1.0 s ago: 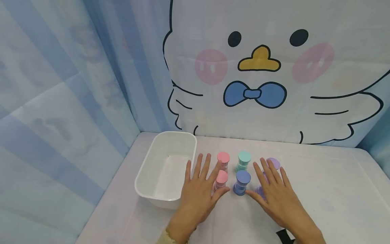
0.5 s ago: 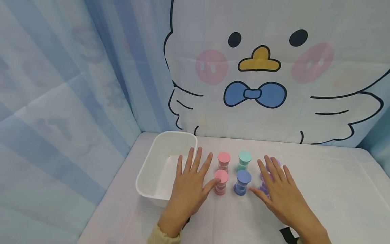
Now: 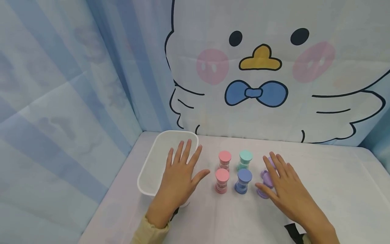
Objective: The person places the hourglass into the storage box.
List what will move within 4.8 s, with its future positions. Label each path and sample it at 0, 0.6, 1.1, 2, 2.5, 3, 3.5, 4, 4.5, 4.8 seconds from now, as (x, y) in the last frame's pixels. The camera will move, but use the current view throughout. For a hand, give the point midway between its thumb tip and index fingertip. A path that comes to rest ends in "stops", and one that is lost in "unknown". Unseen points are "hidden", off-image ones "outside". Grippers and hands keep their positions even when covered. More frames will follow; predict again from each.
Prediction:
right hand: (259, 170) (261, 171) (264, 176) (262, 180) stops

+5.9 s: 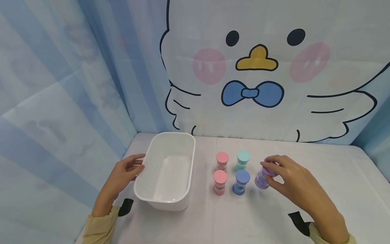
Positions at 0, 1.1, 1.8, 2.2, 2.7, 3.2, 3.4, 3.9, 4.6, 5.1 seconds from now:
purple hourglass: (265, 176) (251, 163) (236, 156) (229, 155) (218, 152) (208, 150) (205, 150) (199, 149) (192, 147) (187, 147)
right hand: (264, 173) (251, 159) (236, 154) (228, 152) (218, 149) (207, 146) (204, 146) (198, 145) (191, 143) (186, 142)

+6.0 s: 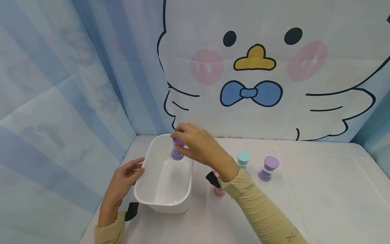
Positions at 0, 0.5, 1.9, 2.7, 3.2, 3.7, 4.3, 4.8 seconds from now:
purple hourglass: (178, 148) (172, 149) (168, 149) (167, 152) (167, 155) (169, 158) stops
right hand: (176, 143) (170, 143) (163, 143) (161, 146) (162, 149) (164, 152) (164, 153) (161, 148)

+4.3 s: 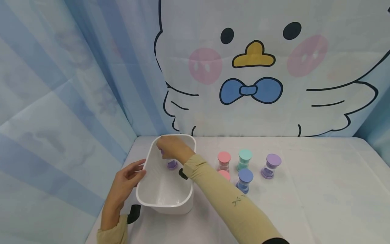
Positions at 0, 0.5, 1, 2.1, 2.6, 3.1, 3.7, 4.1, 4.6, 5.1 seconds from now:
right hand: (164, 154) (161, 149) (161, 147) (172, 146) (182, 147) (190, 150) (198, 154) (203, 157) (207, 161) (208, 165)

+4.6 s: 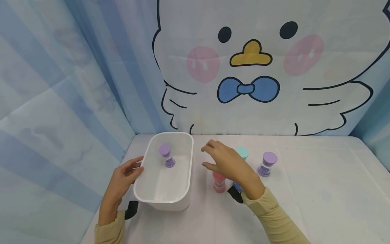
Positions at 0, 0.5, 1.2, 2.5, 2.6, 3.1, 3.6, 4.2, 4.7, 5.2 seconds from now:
pink hourglass: (219, 180) (219, 180) (219, 180) (220, 180) (219, 180) (219, 177) (215, 170) (213, 160) (209, 154) (206, 147)
right hand: (204, 159) (206, 163) (210, 171) (216, 177) (216, 176) (214, 172) (212, 164) (210, 155) (207, 150) (203, 144)

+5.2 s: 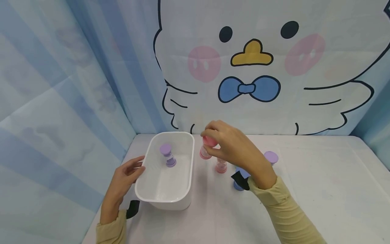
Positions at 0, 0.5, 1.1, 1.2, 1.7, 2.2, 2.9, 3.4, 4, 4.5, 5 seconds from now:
pink hourglass: (207, 147) (202, 142) (193, 138) (191, 138) (187, 138) (181, 141) (181, 145) (182, 148) (183, 152) (183, 154) (181, 156)
right hand: (205, 144) (198, 140) (190, 134) (188, 134) (183, 133) (178, 135) (177, 140) (177, 144) (179, 148) (177, 150) (177, 151)

